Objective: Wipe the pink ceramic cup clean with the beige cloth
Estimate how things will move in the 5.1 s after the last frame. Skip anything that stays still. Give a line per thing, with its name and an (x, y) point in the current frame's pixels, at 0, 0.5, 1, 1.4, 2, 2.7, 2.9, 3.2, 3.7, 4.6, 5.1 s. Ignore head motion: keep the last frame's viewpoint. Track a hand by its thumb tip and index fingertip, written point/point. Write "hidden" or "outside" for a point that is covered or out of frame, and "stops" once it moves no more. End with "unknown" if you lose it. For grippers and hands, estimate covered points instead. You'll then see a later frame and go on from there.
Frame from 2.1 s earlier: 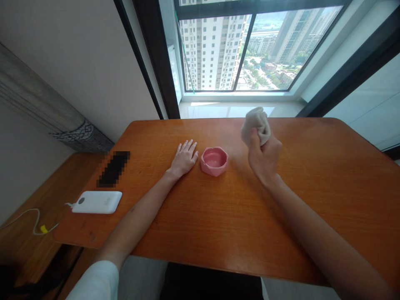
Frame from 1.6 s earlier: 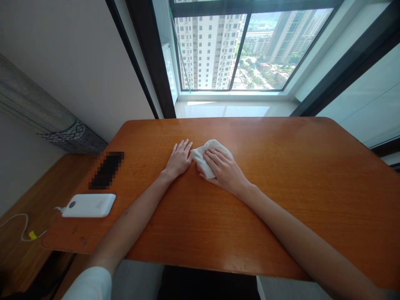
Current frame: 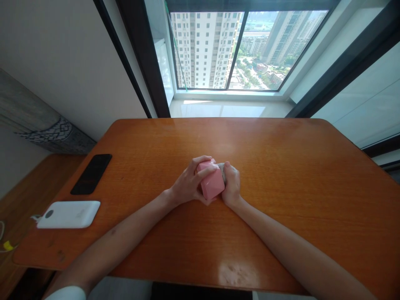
pink faceted ceramic cup: (211, 181) (210, 183) (208, 181) (213, 176) (217, 175) (214, 176) (213, 176) (212, 176) (209, 178) (210, 178) (213, 177)
left hand: (216, 201)/(214, 167) (214, 205)/(212, 166) (213, 204)/(211, 162) (217, 201)/(212, 157) (216, 197)/(215, 160) (219, 190)/(211, 158) (219, 188)/(210, 159) (217, 184)/(209, 158) (214, 180)/(208, 160) (211, 195)/(209, 159) (208, 196)/(215, 168)
right hand: (227, 162)/(220, 182) (226, 163)/(220, 181) (226, 163)/(220, 181) (228, 154)/(223, 169) (229, 150)/(224, 166) (230, 151)/(220, 168) (231, 151)/(218, 167) (228, 151)/(213, 166) (222, 156)/(214, 177) (222, 157)/(216, 178) (225, 153)/(218, 172)

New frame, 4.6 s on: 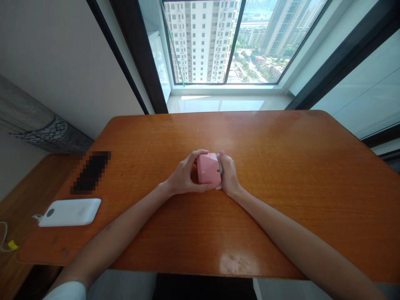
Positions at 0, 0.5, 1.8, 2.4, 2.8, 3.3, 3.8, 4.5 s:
left hand: (211, 189)/(207, 153) (208, 190)/(214, 162) (212, 194)/(211, 155) (211, 192)/(214, 160) (214, 189)/(208, 151) (213, 192)/(214, 159) (215, 188)/(208, 152) (217, 186)/(211, 156)

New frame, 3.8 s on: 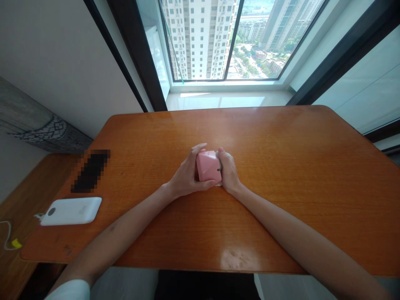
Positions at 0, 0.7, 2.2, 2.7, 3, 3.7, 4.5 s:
beige cloth: (221, 166) (219, 165) hidden (218, 172) (219, 171) (220, 171) (220, 177)
left hand: (215, 186)/(207, 149) (217, 183)/(210, 154) (215, 175)/(215, 156) (211, 178)/(211, 155) (214, 178)/(216, 159) (214, 183)/(216, 160) (216, 183)/(217, 160)

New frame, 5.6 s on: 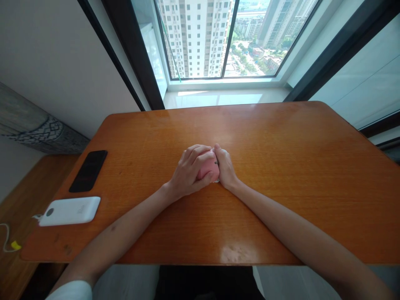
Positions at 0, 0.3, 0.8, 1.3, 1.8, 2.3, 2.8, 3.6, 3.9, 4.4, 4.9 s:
beige cloth: (218, 174) (217, 168) (218, 173) (217, 165) (217, 170) (218, 175) (218, 171) (218, 177) (219, 177) (218, 172) (218, 172)
left hand: (213, 174)/(215, 157) (205, 155)/(208, 152) (214, 174)/(214, 154) (205, 159)/(205, 150) (209, 164)/(210, 153) (199, 163)/(212, 153) (207, 185)/(213, 162) (210, 185)/(212, 152) (211, 186)/(212, 150) (211, 181)/(205, 147) (210, 191)/(208, 149)

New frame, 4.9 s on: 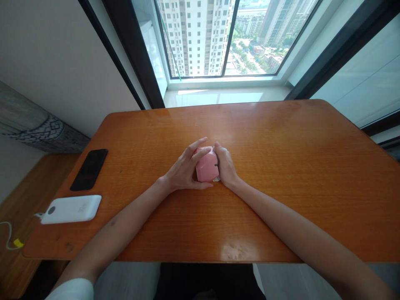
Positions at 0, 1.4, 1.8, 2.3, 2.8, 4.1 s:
left hand: (211, 189)/(208, 148) (213, 178)/(205, 146) (209, 188)/(212, 156) (211, 184)/(212, 151) stops

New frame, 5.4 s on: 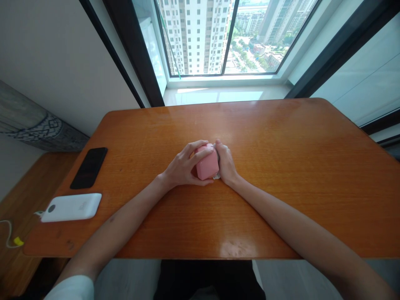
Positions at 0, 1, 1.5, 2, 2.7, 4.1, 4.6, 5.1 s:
beige cloth: (218, 168) (217, 169) (217, 169) (218, 166) (219, 162) (218, 173) (220, 173) (222, 158)
left hand: (211, 183)/(213, 150) (210, 174)/(204, 141) (208, 183)/(210, 151) (211, 187)/(209, 150) (206, 175)/(208, 151) (214, 183)/(207, 143) (211, 177)/(213, 148) (211, 179)/(210, 146)
right hand: (217, 138)/(212, 159) (215, 140)/(213, 162) (215, 140)/(213, 160) (216, 149)/(209, 162) (204, 167)/(216, 175) (211, 143)/(211, 157) (217, 137)/(210, 152) (224, 141)/(213, 162)

